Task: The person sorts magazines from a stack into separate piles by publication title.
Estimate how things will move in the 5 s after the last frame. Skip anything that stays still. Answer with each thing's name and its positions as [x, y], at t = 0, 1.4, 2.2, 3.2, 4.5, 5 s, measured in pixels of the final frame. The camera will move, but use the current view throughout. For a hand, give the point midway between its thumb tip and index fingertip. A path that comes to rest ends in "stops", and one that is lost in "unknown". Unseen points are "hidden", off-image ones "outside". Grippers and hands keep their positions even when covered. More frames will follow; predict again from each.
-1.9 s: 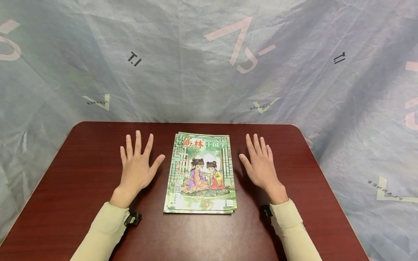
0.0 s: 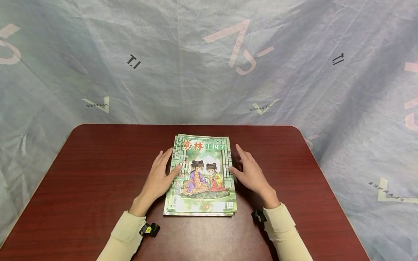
green magazine with two girls on the cover: [202, 173] [202, 173] [202, 172] [203, 171] [208, 168] [215, 165]
left hand: [176, 157] [179, 163] [181, 162] [180, 162] [184, 159] [190, 156]
right hand: [233, 156] [228, 166] [228, 165] [229, 163] [234, 159] [241, 155]

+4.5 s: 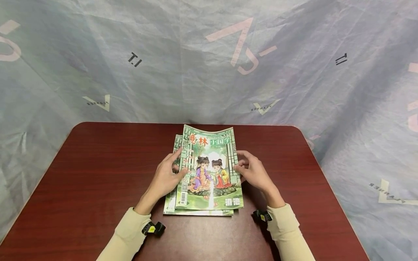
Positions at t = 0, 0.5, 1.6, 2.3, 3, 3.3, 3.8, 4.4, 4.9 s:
green magazine with two girls on the cover: [209, 168] [216, 165] [241, 158] [256, 159] [260, 158] [264, 160] [269, 162] stops
left hand: [184, 158] [191, 156] [214, 150] [228, 150] [235, 151] [239, 152] [246, 158] [249, 161] [251, 165]
right hand: [234, 159] [242, 155] [268, 148] [282, 149] [288, 154] [292, 156] [296, 157] [296, 159] [296, 161]

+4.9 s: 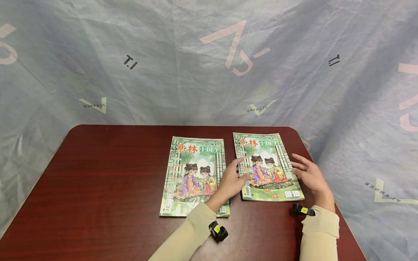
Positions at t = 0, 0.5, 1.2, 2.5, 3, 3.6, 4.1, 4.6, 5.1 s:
left hand: [247, 166] [247, 168] [247, 168] [212, 158] [187, 154] [160, 145] [158, 149] [160, 152] [166, 157]
right hand: [293, 162] [292, 160] [291, 160] [275, 149] [267, 149] [258, 148] [249, 149] [240, 153] [233, 157]

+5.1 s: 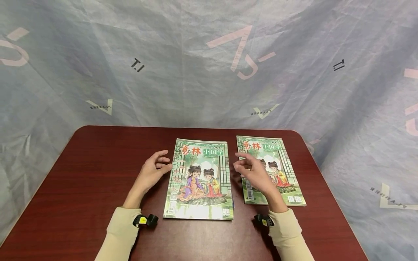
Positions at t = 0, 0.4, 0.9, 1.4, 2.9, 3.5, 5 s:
left hand: [170, 158] [172, 160] [173, 162] [174, 163] [177, 166] stops
right hand: [236, 160] [232, 164] [229, 167] stops

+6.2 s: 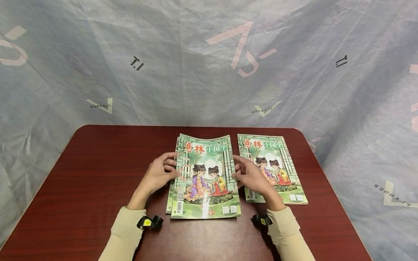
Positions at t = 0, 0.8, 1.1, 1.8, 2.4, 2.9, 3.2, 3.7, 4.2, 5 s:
green magazine with two girls on the cover: [206, 176] [211, 173] [212, 172] [221, 167] [233, 164] [244, 162] [251, 161] [257, 162] [264, 162] [274, 164]
left hand: [179, 163] [184, 161] [186, 160] [195, 155] [207, 151] [219, 149] [224, 149] [231, 149] [235, 153] [248, 157]
right hand: [232, 165] [238, 161] [240, 160] [250, 155] [262, 151] [272, 152] [277, 152] [284, 153] [290, 153] [299, 152]

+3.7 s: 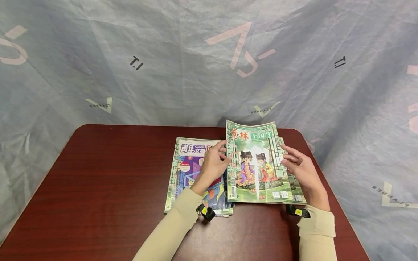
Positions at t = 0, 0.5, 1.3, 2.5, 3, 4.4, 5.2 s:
green magazine with two girls on the cover: [256, 162] [263, 162] [272, 164] [274, 167] [272, 168] stops
left hand: [229, 149] [234, 153] [247, 157] [249, 162] [250, 164] [248, 161] [237, 158]
right hand: [283, 153] [288, 154] [298, 153] [299, 156] [299, 159] [300, 156] [289, 146]

